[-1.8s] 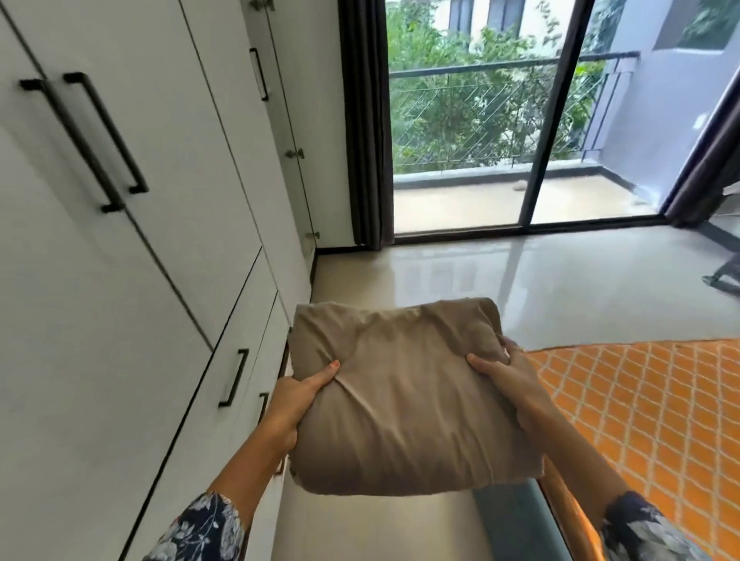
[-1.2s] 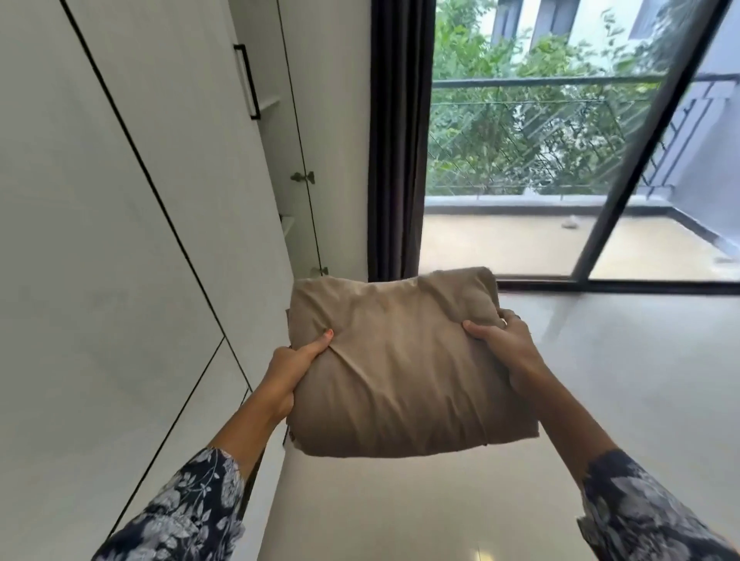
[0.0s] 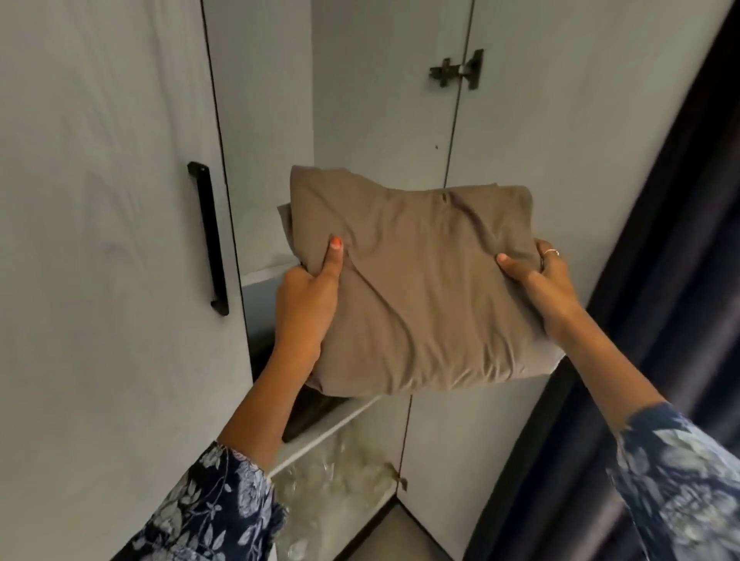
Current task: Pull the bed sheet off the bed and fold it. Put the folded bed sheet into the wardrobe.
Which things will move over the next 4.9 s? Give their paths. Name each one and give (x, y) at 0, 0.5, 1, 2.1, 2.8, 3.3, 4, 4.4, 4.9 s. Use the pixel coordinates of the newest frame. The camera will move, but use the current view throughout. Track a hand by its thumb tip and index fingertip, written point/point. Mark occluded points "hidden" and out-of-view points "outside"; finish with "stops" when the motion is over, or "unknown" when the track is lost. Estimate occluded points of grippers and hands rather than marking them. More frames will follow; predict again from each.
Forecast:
folded brown bed sheet: (419, 287) (339, 188) (288, 220) (290, 212) (290, 212) (290, 212) (290, 212) hidden hidden
olive green bed sheet: (306, 411) (306, 411) (306, 411) (306, 411) (293, 387) (317, 402) (358, 547) outside hidden
left hand: (338, 237)/(338, 271) (281, 127)/(266, 157) (263, 163)/(208, 157) (353, 348)/(349, 330) (296, 419)/(281, 404) (297, 377)/(288, 375) outside unknown
right hand: (499, 252)/(515, 240) (393, 150)/(401, 143) (328, 175)/(333, 166) (367, 314)/(356, 315) (334, 394)/(324, 370) (349, 352)/(343, 343) (412, 510)/(402, 504) outside unknown

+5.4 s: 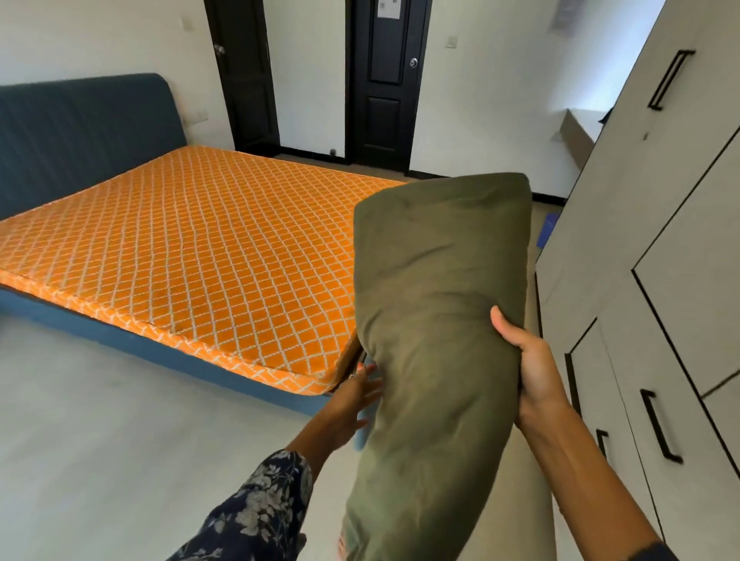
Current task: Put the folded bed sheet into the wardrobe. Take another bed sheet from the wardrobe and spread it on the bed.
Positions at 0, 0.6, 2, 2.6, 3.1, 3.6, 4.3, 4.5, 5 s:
olive green bed sheet: (437, 353) (461, 250) (390, 162) (392, 153) (394, 154) (377, 137) (369, 136) (381, 141) (378, 143)
left hand: (363, 364)/(382, 371) (403, 262)/(413, 267) (373, 146)/(377, 151) (348, 144)/(355, 147) (354, 145)/(361, 146) (328, 108)/(336, 109) (310, 129)/(304, 143) (352, 138)/(356, 147) (365, 128)/(363, 137)
right hand: (492, 310)/(475, 311) (504, 196)/(491, 193) (382, 136)/(377, 134) (372, 150)/(367, 152) (365, 150)/(371, 155) (347, 113)/(350, 113) (347, 102)/(353, 97) (353, 121)/(360, 119) (363, 131)/(365, 131)

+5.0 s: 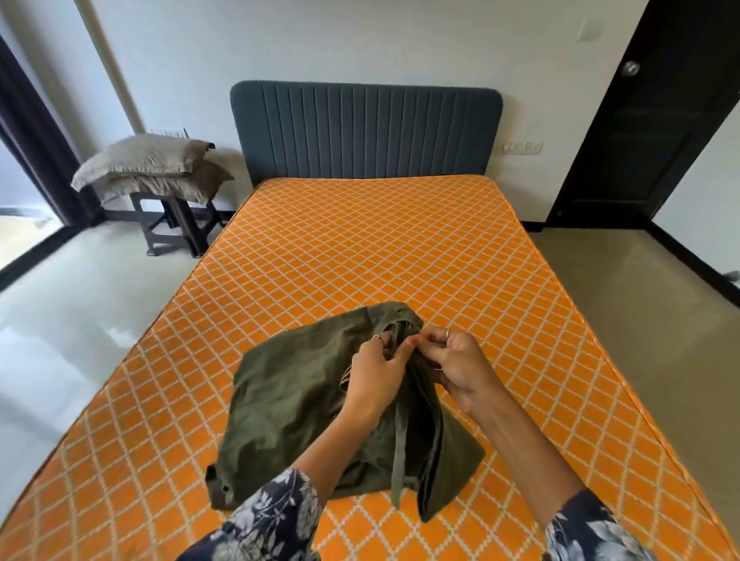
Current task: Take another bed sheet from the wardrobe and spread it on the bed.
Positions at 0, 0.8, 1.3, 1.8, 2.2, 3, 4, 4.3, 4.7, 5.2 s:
olive green bed sheet: (335, 411) (397, 388) (399, 418) (406, 431) (398, 429) (416, 366) (454, 453) (467, 447) (458, 245) (420, 256)
left hand: (418, 337)/(411, 348) (332, 254)/(335, 253) (427, 279)/(419, 286) (418, 306)/(418, 319) (428, 352)/(422, 365) (291, 106)/(313, 97) (414, 427)/(445, 419) (398, 395)/(411, 382) outside (354, 60)/(346, 78)
right hand: (413, 339)/(406, 344) (615, 307)/(609, 303) (407, 341)/(418, 310) (412, 340)/(417, 328) (450, 345)/(448, 351) (695, 246)/(686, 238) (668, 537)/outside (658, 452)/(676, 465) outside (589, 44)/(591, 27)

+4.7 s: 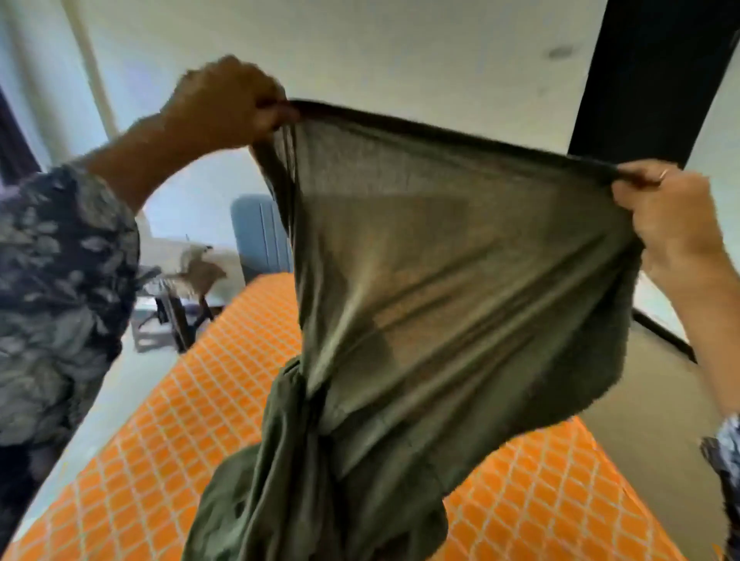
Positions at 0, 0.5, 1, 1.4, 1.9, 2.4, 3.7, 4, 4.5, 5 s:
olive green bed sheet: (393, 347) (364, 357) (269, 507) (316, 542) (384, 541) (456, 498) (468, 494) (445, 547) (479, 553) (452, 429)
left hand: (298, 109)/(280, 114) (296, 207)/(294, 216) (352, 418)/(351, 401) (350, 489)/(366, 480) (358, 409)/(366, 411) (515, 312)/(518, 301) (443, 278)/(451, 279) (502, 360)/(496, 356) (422, 482)/(412, 474) (298, 193)/(295, 191)
right hand: (612, 183)/(602, 169) (483, 188)/(484, 176) (366, 412)/(358, 417) (460, 487)/(451, 492) (612, 500)/(590, 474) (504, 346)/(514, 294) (660, 338)/(669, 329) (476, 388)/(483, 380) (587, 404)/(597, 411) (659, 292)/(631, 296)

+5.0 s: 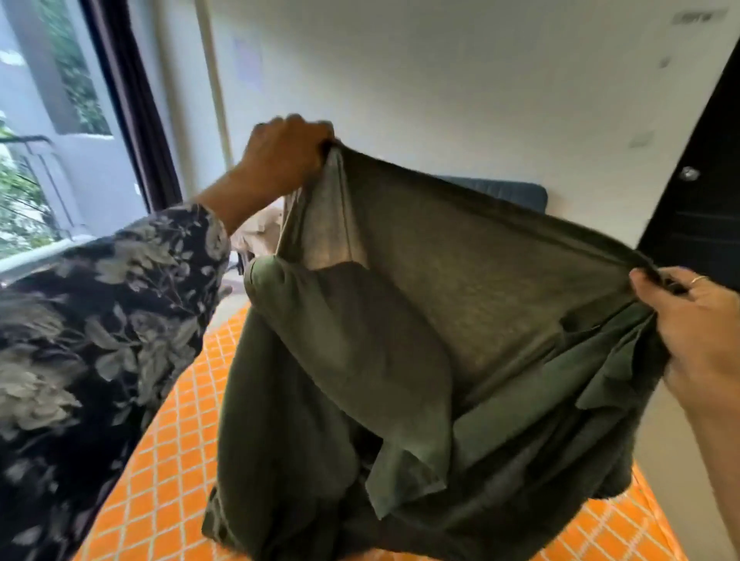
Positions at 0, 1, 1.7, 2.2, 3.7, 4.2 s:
olive green bed sheet: (416, 370) (396, 465) (458, 506) (437, 366) (466, 321) (457, 393)
left hand: (317, 145)/(319, 144) (508, 313)/(466, 312) (424, 508)/(411, 492) (329, 167)/(335, 164) (479, 110)/(496, 113) (497, 233)/(497, 216)
right hand: (646, 266)/(631, 275) (440, 325)/(437, 310) (553, 389)/(559, 399) (565, 187)/(569, 185) (475, 136)/(476, 134) (507, 280)/(515, 247)

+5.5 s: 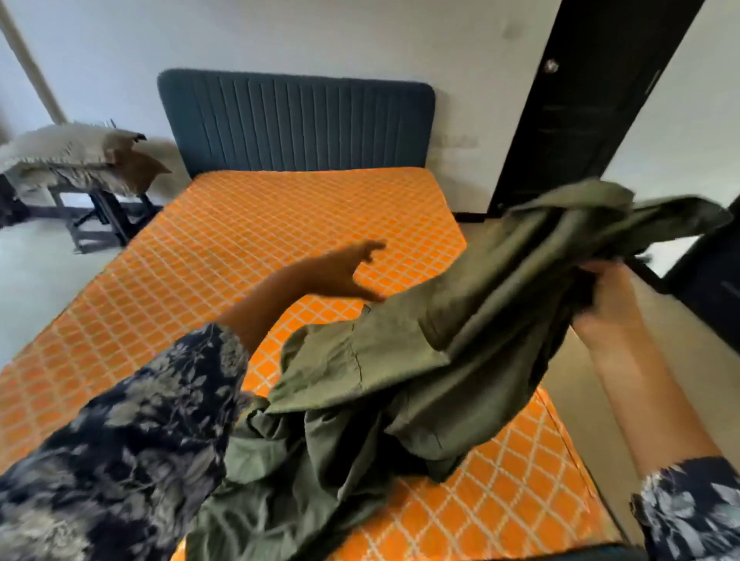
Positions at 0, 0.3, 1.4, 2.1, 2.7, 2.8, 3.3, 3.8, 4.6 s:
olive green bed sheet: (416, 376) (473, 386) (417, 423) (434, 419) (432, 427) (428, 427) (434, 421) (429, 428) (427, 419)
left hand: (382, 305)/(383, 245) (419, 365)/(435, 311) (429, 291)/(422, 278) (436, 318)/(440, 290) (434, 295)/(435, 299) (427, 290)/(427, 294) (374, 307)/(390, 300) (413, 321)/(392, 333) (362, 391)/(365, 387)
right hand: (554, 255)/(556, 223) (608, 340)/(589, 314) (418, 332)/(441, 320) (483, 314)/(469, 315) (499, 352)/(493, 333) (496, 350)/(491, 340) (561, 284)/(546, 285) (520, 312)/(533, 289) (486, 315)/(479, 321)

